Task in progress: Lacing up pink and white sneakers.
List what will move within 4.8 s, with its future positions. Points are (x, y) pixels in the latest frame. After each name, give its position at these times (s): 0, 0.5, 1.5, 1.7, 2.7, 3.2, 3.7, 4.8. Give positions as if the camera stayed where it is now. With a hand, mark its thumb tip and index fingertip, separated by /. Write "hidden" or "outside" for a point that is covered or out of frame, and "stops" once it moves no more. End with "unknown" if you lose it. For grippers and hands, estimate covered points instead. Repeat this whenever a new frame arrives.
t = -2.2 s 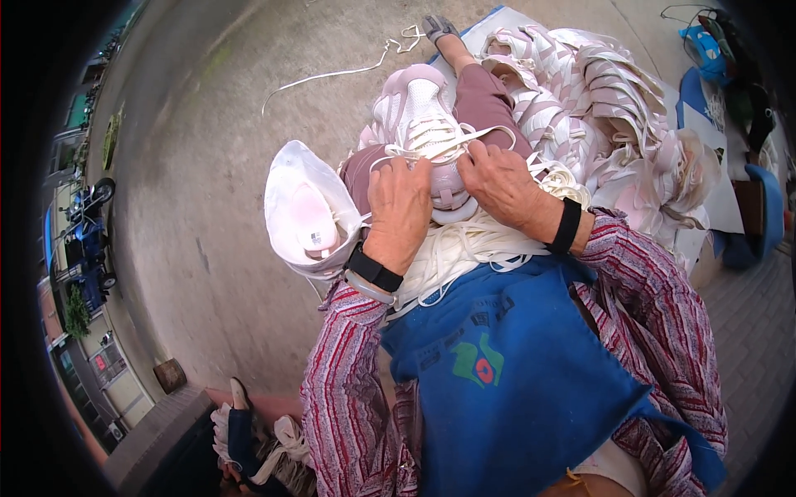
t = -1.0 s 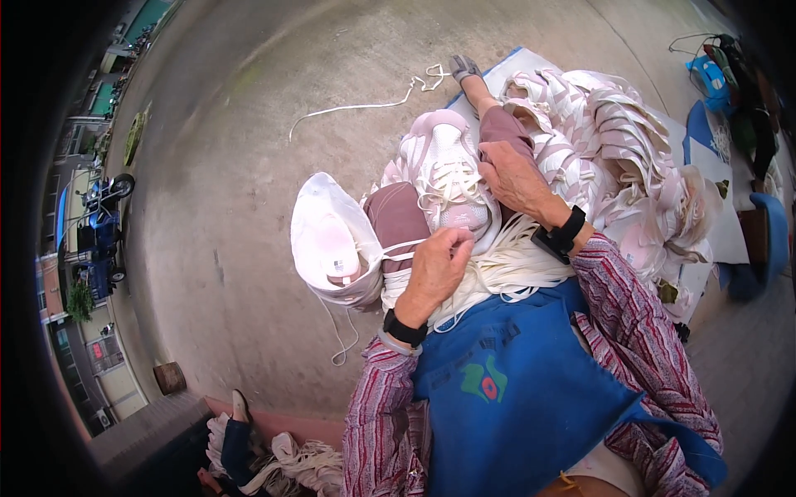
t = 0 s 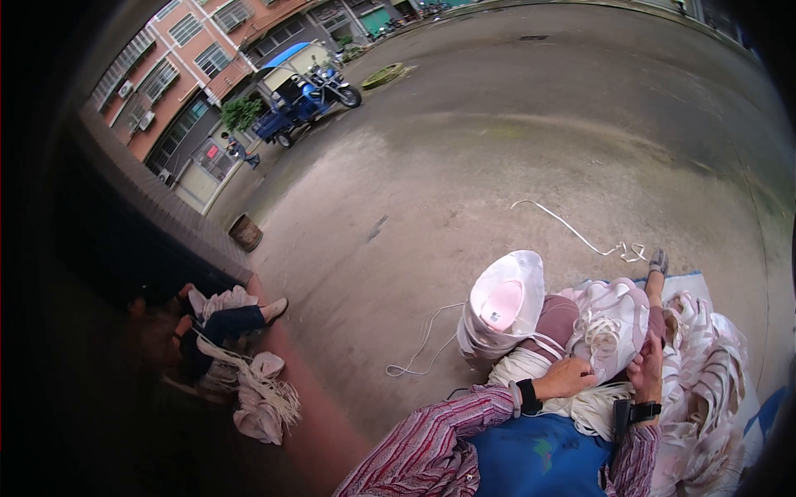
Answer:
laced pink and white sneaker upper: (609, 331) (607, 321) (601, 308) (601, 308) hidden hidden hidden hidden
pink and white mesh sneaker upper: (505, 296) (505, 296) (513, 292) (501, 302) (595, 323) (593, 319) (595, 321) (574, 323)
left hand: (596, 378)/(585, 379) (599, 335)/(597, 338) (511, 302)/(508, 290) (513, 340)/(500, 337) (581, 333)/(580, 318) (577, 328)/(577, 315) (573, 347)/(586, 321) (584, 273)/(569, 276)
right hand: (650, 332)/(644, 337) (632, 332)/(619, 336) (615, 344)/(625, 331) (616, 349)/(627, 335) (599, 348)/(619, 345) (594, 347)/(614, 340) (598, 359)/(619, 342) (590, 360)/(601, 337)

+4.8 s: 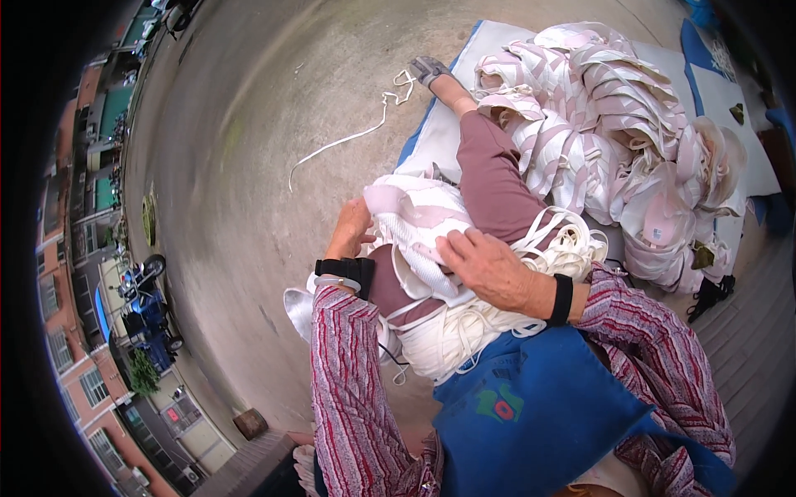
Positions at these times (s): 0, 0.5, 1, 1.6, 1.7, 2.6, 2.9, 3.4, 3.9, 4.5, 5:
pink and white mesh sneaker upper: (420, 229) (427, 215) (423, 227) (427, 213) (427, 217) (423, 212) (425, 213) (428, 218) stops
left hand: (370, 191)/(370, 199) (401, 192)/(405, 186) (372, 190)/(356, 175) (467, 268)/(438, 221) (464, 270)/(437, 224) (466, 255)/(452, 236) (480, 270)/(460, 241) (479, 280)/(458, 244) (473, 272)/(468, 238) (461, 270)/(454, 243) (454, 266)/(458, 249)
right hand: (462, 267)/(443, 240) (459, 277)/(446, 248) (472, 256)/(449, 230) (473, 231)/(458, 214) (469, 234)/(456, 219) (460, 225)/(446, 210) (462, 240)/(450, 209) (485, 240)/(463, 216) stops

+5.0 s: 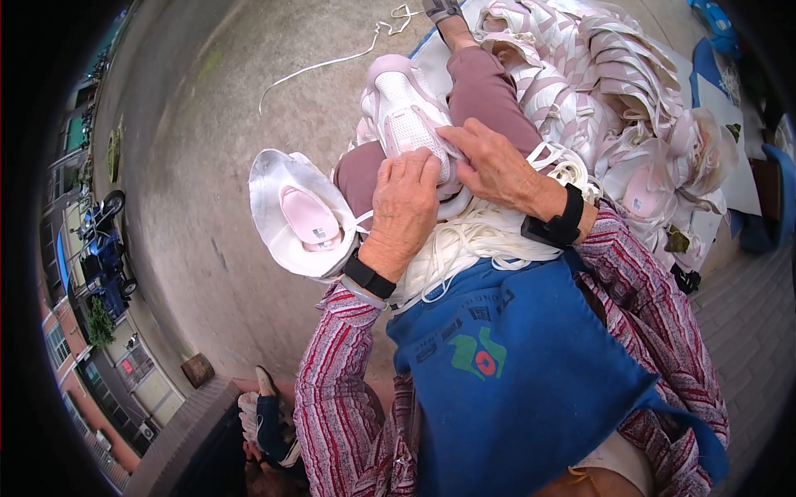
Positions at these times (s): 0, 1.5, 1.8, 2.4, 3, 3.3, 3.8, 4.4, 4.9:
flat white shoelace: hidden (535, 157) (518, 158) (526, 133) (564, 121) (550, 98) (525, 150) (441, 153) (447, 134)
left hand: (429, 184)/(438, 163) (453, 195)/(453, 183) (490, 174)/(493, 155) (497, 145)/(493, 125) (496, 122)/(498, 144) (327, 116)/(340, 137) (149, 216)/(176, 238) (358, 230)/(359, 233) (368, 180)/(361, 176)
right hand: (466, 160)/(444, 133) (573, 173)/(570, 166) (545, 156)/(538, 144) (558, 112)/(553, 111) (611, 125)/(607, 117) (662, 118)/(657, 115) (692, 61)/(661, 53) (484, 120)/(488, 120) (502, 106)/(491, 88)

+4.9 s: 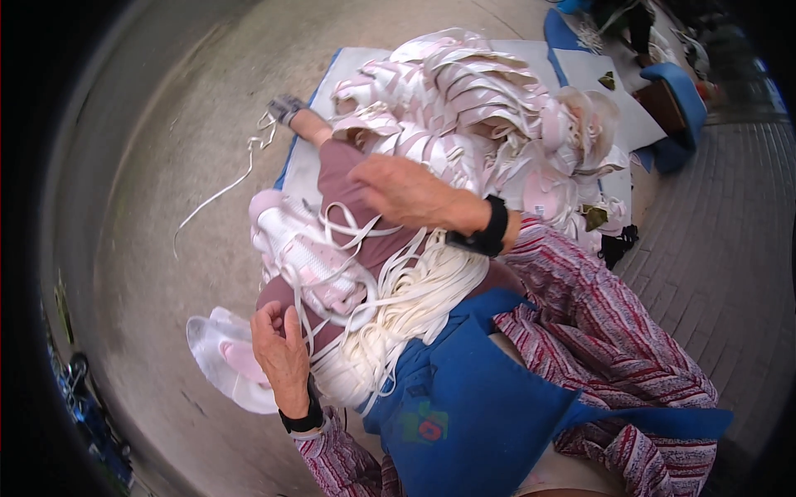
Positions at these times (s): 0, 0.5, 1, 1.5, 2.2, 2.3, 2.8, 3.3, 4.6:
flat white shoelace: (333, 246) (331, 273) (291, 285) (302, 288) (322, 269) (331, 263) (337, 300) (336, 292) (343, 291)
left hand: (286, 312)/(279, 309) (272, 306)/(280, 313) (207, 388)/(208, 379) (275, 378)/(286, 369) (292, 307)/(291, 308) (301, 309)/(302, 314) (321, 326)/(311, 330) (264, 318)/(263, 312) (300, 251)/(286, 243)
right hand: (371, 199)/(356, 185) (367, 235)/(362, 233) (371, 203)/(367, 188) (377, 219)/(375, 213) (367, 232)/(359, 233) (368, 226)/(367, 225) (255, 245)/(259, 237) (316, 222)/(313, 218) (309, 231)/(312, 226)

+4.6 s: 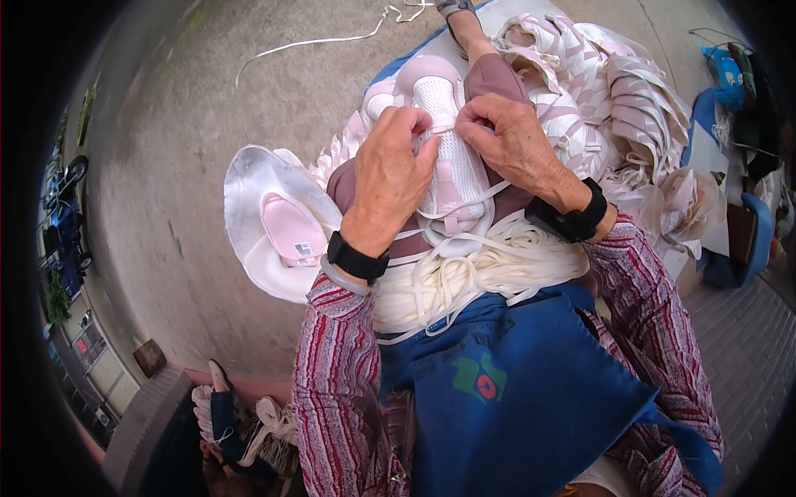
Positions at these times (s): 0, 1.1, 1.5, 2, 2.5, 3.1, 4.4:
right hand: (466, 126)/(465, 124) (463, 134)/(462, 126) (465, 130)/(466, 122) (463, 128)/(463, 122) (458, 134)/(459, 126) (457, 140)/(457, 131) (460, 128)/(459, 120)

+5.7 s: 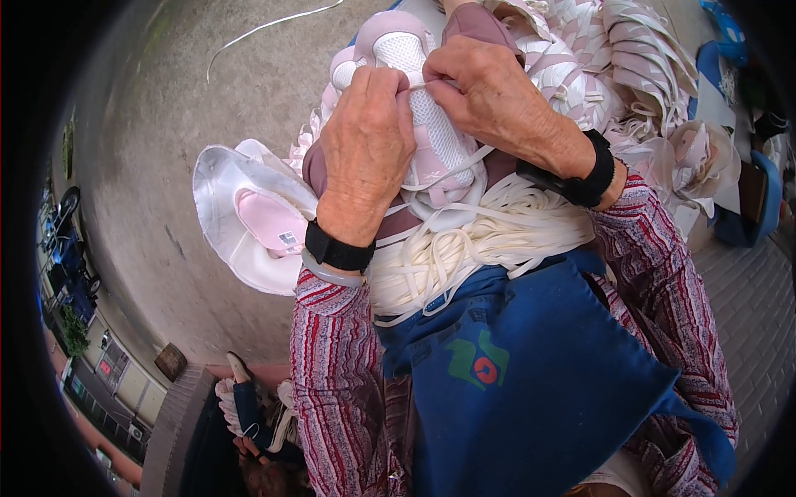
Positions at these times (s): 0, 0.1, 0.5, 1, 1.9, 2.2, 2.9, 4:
pink and white mesh sneaker upper: (425, 114) (425, 115) (427, 115) (420, 113) (424, 118) (423, 120) (418, 117) (407, 114)
flat white shoelace: (448, 175) (447, 175) (450, 174) (445, 175) (447, 181) (446, 182) (433, 184) (396, 205)
right hand: (437, 82)/(436, 75) (431, 86)/(432, 77) (429, 91)/(428, 80) (424, 88)/(425, 79) (435, 90)/(429, 78) (419, 94)/(412, 83) (418, 94)/(421, 84) (381, 164)/(380, 153)

